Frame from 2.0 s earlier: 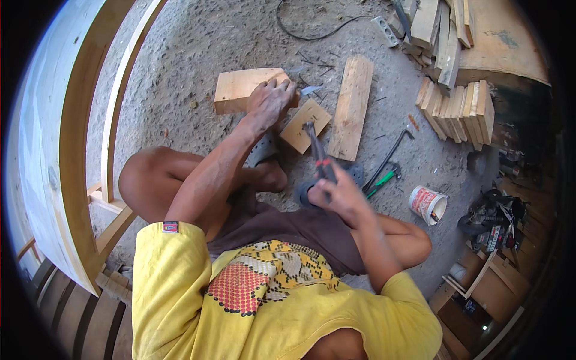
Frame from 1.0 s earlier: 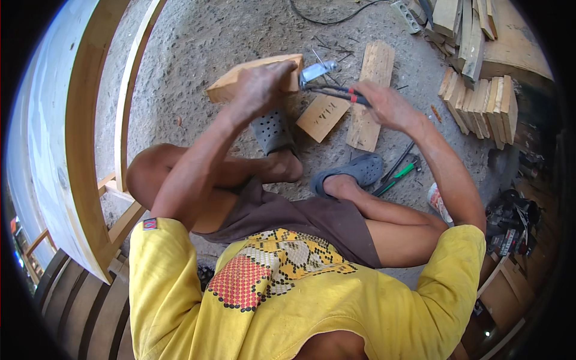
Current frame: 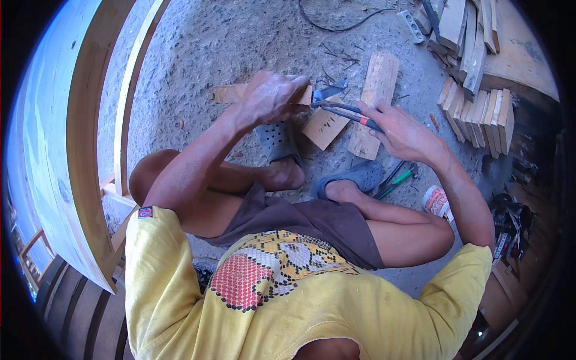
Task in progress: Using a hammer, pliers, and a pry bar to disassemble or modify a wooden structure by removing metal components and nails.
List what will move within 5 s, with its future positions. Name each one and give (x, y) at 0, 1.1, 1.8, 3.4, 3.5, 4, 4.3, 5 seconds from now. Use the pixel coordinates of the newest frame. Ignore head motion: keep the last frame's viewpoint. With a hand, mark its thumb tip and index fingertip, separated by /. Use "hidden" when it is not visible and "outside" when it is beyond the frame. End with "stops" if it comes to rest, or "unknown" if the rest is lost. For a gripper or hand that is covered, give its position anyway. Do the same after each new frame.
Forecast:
square wooden board: (263, 94) (253, 82) (257, 89) (250, 90) (252, 91) (256, 78) (256, 83) (252, 92)
pincer pliers with red and black handles: (351, 112) (310, 104) (345, 100) (329, 99) (331, 102) (338, 101) (344, 75) (339, 98)
bent metal strap: (329, 91) (294, 65) (319, 77) (298, 81) (300, 84) (298, 60) (303, 66) (301, 92)
left hand: (302, 108)/(299, 88) (275, 93)/(270, 66) (298, 96)/(296, 74) (281, 96)/(276, 70) (284, 98)/(279, 72) (273, 79)/(267, 57) (288, 85)/(280, 63) (285, 105)/(283, 82)
right hand: (378, 132)/(361, 103) (320, 122)/(320, 103) (376, 117)/(354, 85) (360, 118)/(344, 84) (361, 121)/(347, 89) (359, 124)/(339, 90) (371, 84)/(335, 54) (362, 109)/(340, 85)

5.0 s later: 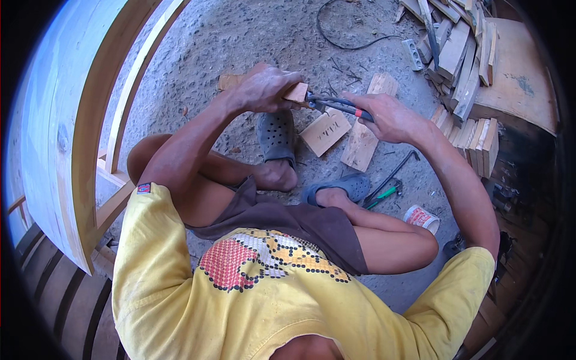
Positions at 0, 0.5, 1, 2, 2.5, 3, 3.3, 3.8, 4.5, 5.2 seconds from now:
square wooden board: (266, 89) (261, 101) (262, 97) (271, 100) (271, 101) (270, 100) (273, 94) (282, 113) (276, 119) (296, 67)
pincer pliers with red and black handles: (347, 106) (334, 116) (333, 113) (333, 117) (340, 122) (313, 116) (346, 108) (365, 144) (354, 152) (324, 154)
bent metal strap: (311, 97) hidden hidden hidden hidden hidden hidden (333, 91) (351, 128) (356, 111)
bent metal strap: hidden hidden hidden hidden hidden hidden (319, 96) hidden hidden (346, 43)
left hand: (296, 106)/(297, 84) (275, 120)/(287, 91) (281, 112)/(289, 87) (283, 120)/(296, 95) (289, 119)/(300, 96) (277, 117)/(287, 91) (287, 107)/(289, 81) (302, 153)/(305, 110) (304, 97)/(281, 79) (308, 65)/(301, 41)
right hand: (366, 119)/(349, 95) (362, 123)/(359, 111) (358, 126)/(346, 104) (345, 119)/(340, 103) (371, 133)/(359, 108) (326, 121)/(321, 102) (343, 127)/(345, 113) (365, 154)/(357, 144) (357, 172)/(356, 167) (364, 122)/(366, 120)

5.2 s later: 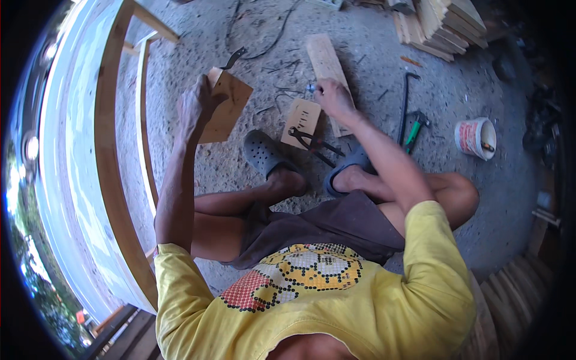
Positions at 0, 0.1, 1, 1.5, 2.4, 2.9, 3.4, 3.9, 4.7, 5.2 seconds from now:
square wooden board: (220, 106) (232, 103) (221, 97) (246, 119) (234, 117) (235, 119) (230, 133) (224, 137) (233, 136) (218, 139)
pincer pliers with red and black handles: (313, 145) (313, 145) (313, 145) (310, 143) (300, 98) (296, 91) (292, 109) (281, 122) (290, 123) (271, 126)
bent metal strap: (311, 88) (347, 81) hidden hidden hidden hidden hidden hidden hidden hidden
bent metal strap: (234, 58) (249, 67) (238, 67) (266, 94) hidden hidden hidden hidden hidden hidden
left hand: (226, 98)/(208, 88) (233, 100)/(219, 88) (232, 81)/(222, 61) (251, 112)/(238, 100) (262, 110)/(250, 102) (259, 112)/(251, 103) (252, 137)/(244, 123) (243, 148)/(239, 129) (255, 142)/(251, 126) (235, 158)/(233, 135)
right hand: (318, 92)/(320, 89) (351, 83)/(352, 84) (495, 279)/(494, 281) (323, 159)/(329, 144) (333, 108)/(309, 89) (329, 88)/(297, 78) (314, 94)/(299, 89) (306, 118)/(284, 108) (325, 117)/(302, 100) (297, 108)/(283, 104)

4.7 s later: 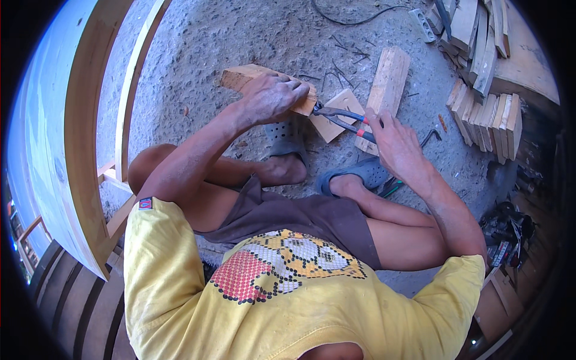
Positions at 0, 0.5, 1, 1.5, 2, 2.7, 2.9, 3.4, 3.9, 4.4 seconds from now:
square wooden board: (270, 88) (256, 83) (245, 76) (252, 82) (257, 84) (249, 85) (252, 84) (278, 83) (298, 79) (296, 77)
pincer pliers with red and black handles: (349, 122) (331, 119) (305, 92) (341, 100) (332, 110) (304, 101) (308, 99) (360, 118) (362, 147) (362, 147)
bent metal strap: hidden hidden hidden hidden hidden hidden hidden (312, 110) (336, 54) (333, 58)
left hand: (291, 110)/(298, 91) (263, 115)/(279, 90) (250, 95)/(252, 72) (280, 101)/(276, 78) (270, 106)/(278, 85) (250, 114)/(261, 86) (257, 108)/(265, 85) (289, 100)/(298, 78) (317, 70)/(319, 50) (330, 69)/(313, 44)
right hand: (383, 140)/(373, 110) (365, 114)/(355, 100) (323, 95)/(315, 80) (378, 121)/(348, 87) (366, 127)/(344, 97) (325, 88)/(299, 74) (334, 98)/(310, 80) (379, 145)/(366, 122) (395, 159)/(403, 153) (390, 159)/(397, 159)

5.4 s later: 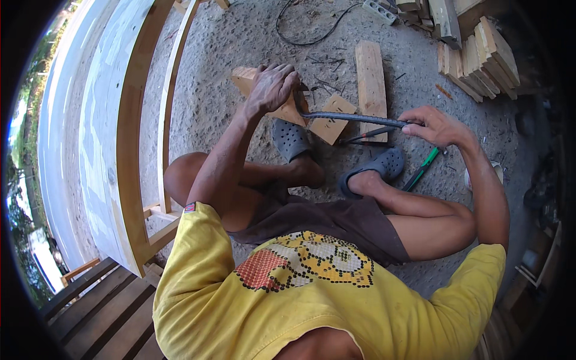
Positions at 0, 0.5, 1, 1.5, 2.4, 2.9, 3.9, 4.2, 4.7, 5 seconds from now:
square wooden board: (273, 96) (267, 98) (266, 99) (251, 88) (281, 83) (284, 93) (322, 87) (321, 92) (321, 86) (317, 87)
steel pry bar: (364, 118) (364, 120) (345, 114) (329, 108) (312, 39) (241, 30) (369, 71) (384, 105) (371, 74) (358, 77)
bent metal strap: (302, 92) (302, 91) (293, 93) (285, 86) (269, 50) (258, 65) (314, 56) (322, 72) (309, 57) (321, 59)
left hand: (295, 75)/(290, 78) (286, 76)/(284, 80) (275, 77)/(273, 82) (251, 55)/(250, 62) (242, 31)/(267, 51) (237, 56)/(265, 58) (291, 38)/(302, 53) (312, 48)/(308, 64) (289, 41)/(304, 54) (292, 46)/(299, 46)
right hand: (407, 133)/(404, 125) (410, 135)/(406, 123) (402, 138)/(400, 125) (381, 131)/(380, 124) (374, 46)/(352, 37) outside (446, 74)/(440, 81) (436, 139)/(442, 133) (420, 90)/(434, 91) (407, 92)/(418, 92)

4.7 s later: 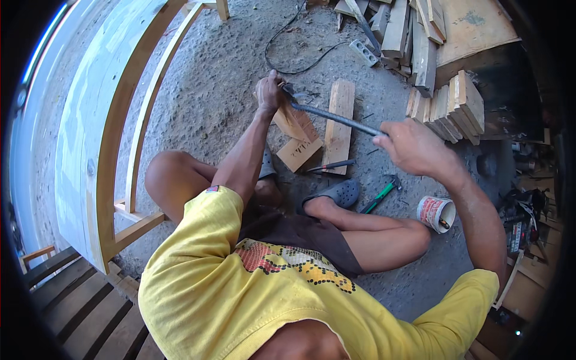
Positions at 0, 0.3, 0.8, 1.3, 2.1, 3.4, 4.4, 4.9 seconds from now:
square wooden board: (293, 117) (290, 118) (276, 113) (261, 112) (267, 109) (373, 184) hidden hidden
steel pry bar: (340, 120) (328, 119) (309, 144) (393, 149) (389, 159) stops
bent metal strap: (289, 89) (299, 93) (338, 93) (338, 93) (414, 157) hidden hidden hidden
left hand: (275, 70)/(284, 84) (276, 75)/(282, 76) (240, 72)/(251, 78) (222, 78)/(239, 83) (239, 71)/(252, 80) (397, 138)/(386, 120) (339, 24)/(331, 25) (308, 45)/(302, 32)
right hand: (380, 138)/(393, 140) (368, 139)/(379, 139) (341, 178)/(343, 175) (386, 166)/(388, 171) (409, 156)/(412, 151) (389, 205)/(396, 192) (447, 117)/(445, 116) (392, 22)/(396, 17)

